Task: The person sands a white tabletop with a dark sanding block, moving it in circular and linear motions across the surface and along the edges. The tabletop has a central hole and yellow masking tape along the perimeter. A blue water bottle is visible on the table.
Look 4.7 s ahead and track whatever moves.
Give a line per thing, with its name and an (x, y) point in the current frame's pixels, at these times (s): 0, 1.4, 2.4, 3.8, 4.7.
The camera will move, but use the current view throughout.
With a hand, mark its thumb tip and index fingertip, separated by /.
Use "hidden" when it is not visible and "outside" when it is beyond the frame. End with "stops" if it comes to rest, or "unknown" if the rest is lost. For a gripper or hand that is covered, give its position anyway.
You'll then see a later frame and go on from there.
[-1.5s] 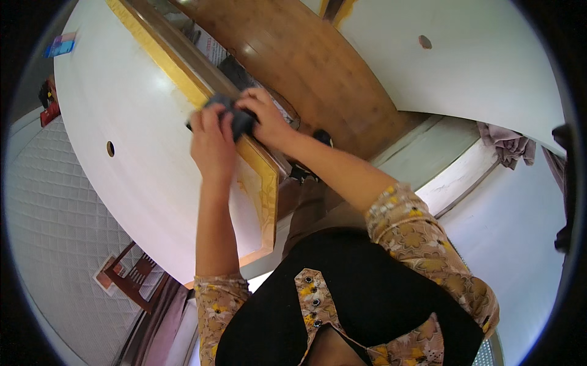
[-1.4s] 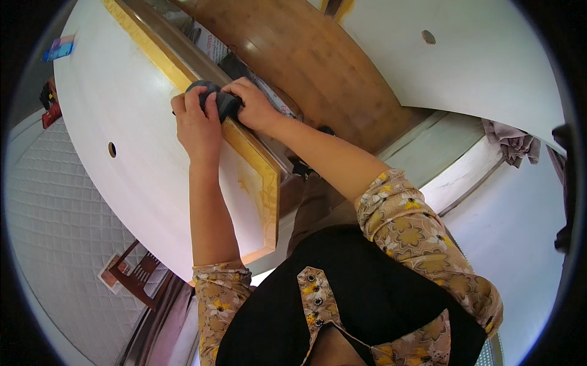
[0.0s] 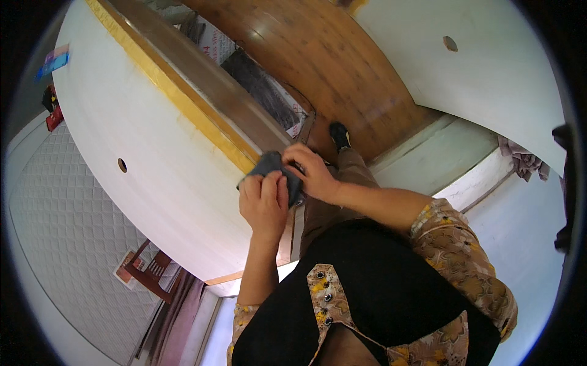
dark gray folded cloth: (273, 176) (241, 199) (193, 161) (190, 188) (230, 214)
left hand: (281, 178)/(277, 175) (243, 210)/(235, 203) (204, 172)/(191, 172) (201, 196)/(189, 199) (245, 219)/(229, 227)
right hand: (288, 168)/(284, 160) (242, 196)/(241, 192) (190, 163)/(186, 163) (184, 177)/(179, 192) (229, 206)/(226, 220)

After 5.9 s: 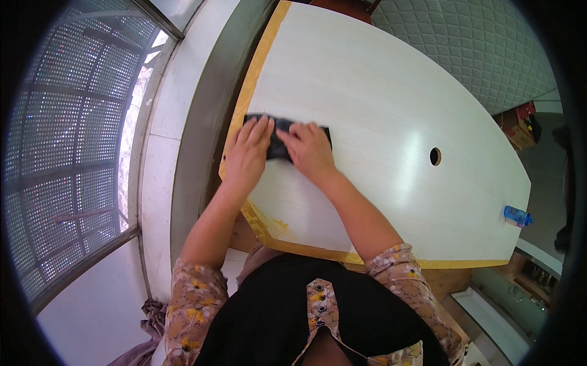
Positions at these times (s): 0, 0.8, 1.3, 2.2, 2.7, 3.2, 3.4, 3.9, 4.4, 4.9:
dark gray folded cloth: (283, 138) (281, 137) (288, 133) (293, 131) (293, 130) (294, 130) (294, 130) (293, 130) (288, 139) (256, 126)
left hand: (260, 142)/(269, 121) (267, 148)/(268, 124) (284, 161)/(282, 133) (290, 158)/(288, 133) (290, 157)/(287, 131) (291, 156)/(288, 130) (292, 155)/(288, 131) (290, 153)/(287, 129) (287, 161)/(281, 137) (258, 149)/(248, 130)
right hand: (289, 143)/(280, 133) (286, 138)/(280, 132) (273, 110)/(276, 109) (276, 111)/(276, 108) (275, 110)/(275, 107) (276, 112)/(276, 108) (277, 110)/(277, 107) (273, 106)/(274, 103) (287, 137)/(285, 129) (252, 120)/(249, 119)

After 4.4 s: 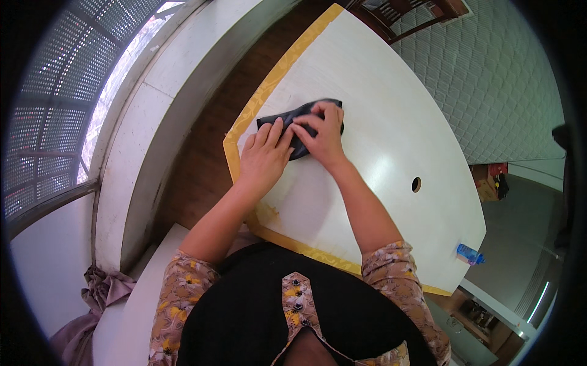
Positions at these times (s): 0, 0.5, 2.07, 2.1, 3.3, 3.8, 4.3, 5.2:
dark gray folded cloth: (297, 129) (269, 106) (292, 136) (296, 131) (302, 138) (312, 117) (276, 208) (263, 208)
left hand: (287, 149)/(292, 126) (262, 130)/(260, 108) (270, 153)/(281, 131) (273, 150)/(284, 129) (287, 137)/(297, 117) (297, 115)/(309, 96) (258, 213)/(275, 195) (248, 210)/(260, 192)
right hand: (296, 127)/(299, 118) (268, 99)/(265, 97) (303, 138)/(301, 133) (306, 135)/(304, 129) (301, 150)/(309, 141) (324, 121)/(322, 114) (281, 217)/(283, 212) (269, 217)/(268, 210)

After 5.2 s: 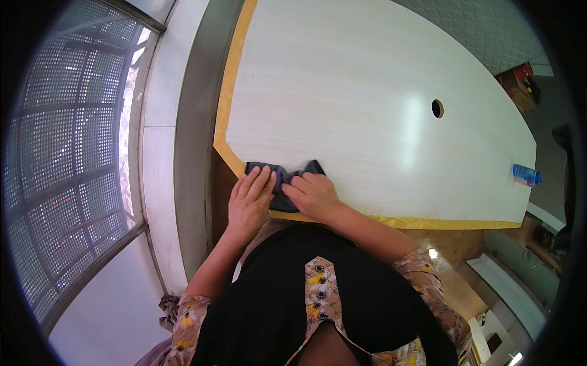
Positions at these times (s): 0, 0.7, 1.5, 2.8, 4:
dark gray folded cloth: (281, 188) (271, 163) (296, 180) (347, 141) (356, 168)
left hand: (269, 195)/(272, 174) (257, 166)/(259, 144) (282, 187)/(287, 160) (340, 149)/(334, 122) (336, 151)/(336, 148)
right hand: (289, 195)/(285, 188) (279, 170)/(272, 159) (307, 192)/(297, 179) (359, 140)/(354, 129) (369, 170)/(364, 160)

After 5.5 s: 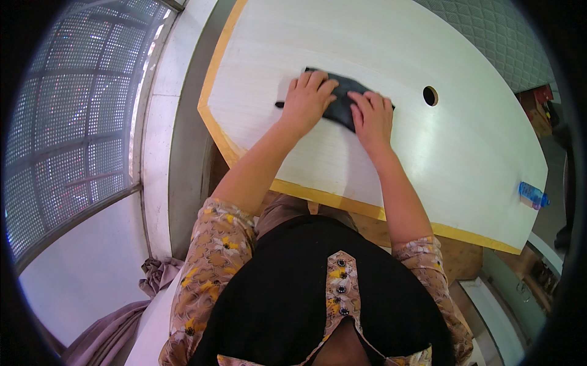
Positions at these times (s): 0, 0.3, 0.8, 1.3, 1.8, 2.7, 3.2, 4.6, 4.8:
dark gray folded cloth: (342, 101) (325, 183) (339, 111) (304, 188) (300, 124) (330, 140) (345, 128) (359, 163) (360, 186)
left hand: (332, 99)/(334, 84) (313, 188)/(321, 172) (329, 112)/(335, 96) (291, 187)/(296, 178) (289, 122)/(292, 109) (324, 143)/(325, 121) (336, 129)/(343, 107) (348, 168)/(358, 153) (354, 191)/(362, 178)
right hand: (353, 106)/(350, 95) (336, 190)/(330, 179) (349, 113)/(345, 103) (311, 192)/(305, 180) (308, 124)/(303, 113) (338, 144)/(333, 129) (359, 133)/(354, 117) (372, 174)/(366, 165) (370, 201)/(365, 192)

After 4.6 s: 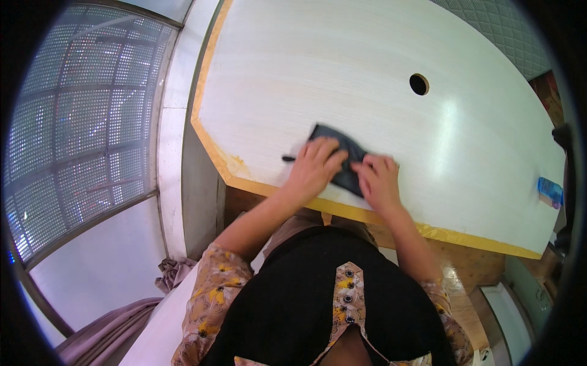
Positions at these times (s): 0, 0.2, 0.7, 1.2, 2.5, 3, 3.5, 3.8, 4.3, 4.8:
dark gray folded cloth: (347, 164) (350, 188) (372, 126) (370, 179) (337, 186) (271, 165) (355, 173) (283, 158) (363, 181) (314, 167)
left hand: (337, 170)/(345, 153) (343, 193)/(350, 179) (367, 127)/(374, 112) (362, 185)/(372, 170) (332, 191)/(336, 180) (259, 163)/(257, 153) (343, 173)/(351, 163) (271, 155)/(274, 148) (347, 183)/(364, 178) (295, 162)/(305, 159)
right hand: (362, 175)/(354, 165) (362, 204)/(355, 193) (390, 138)/(383, 125) (386, 188)/(378, 178) (350, 202)/(343, 191) (287, 176)/(277, 169) (369, 182)/(362, 177) (298, 170)/(293, 165) (380, 192)/(373, 185) (321, 180)/(320, 172)

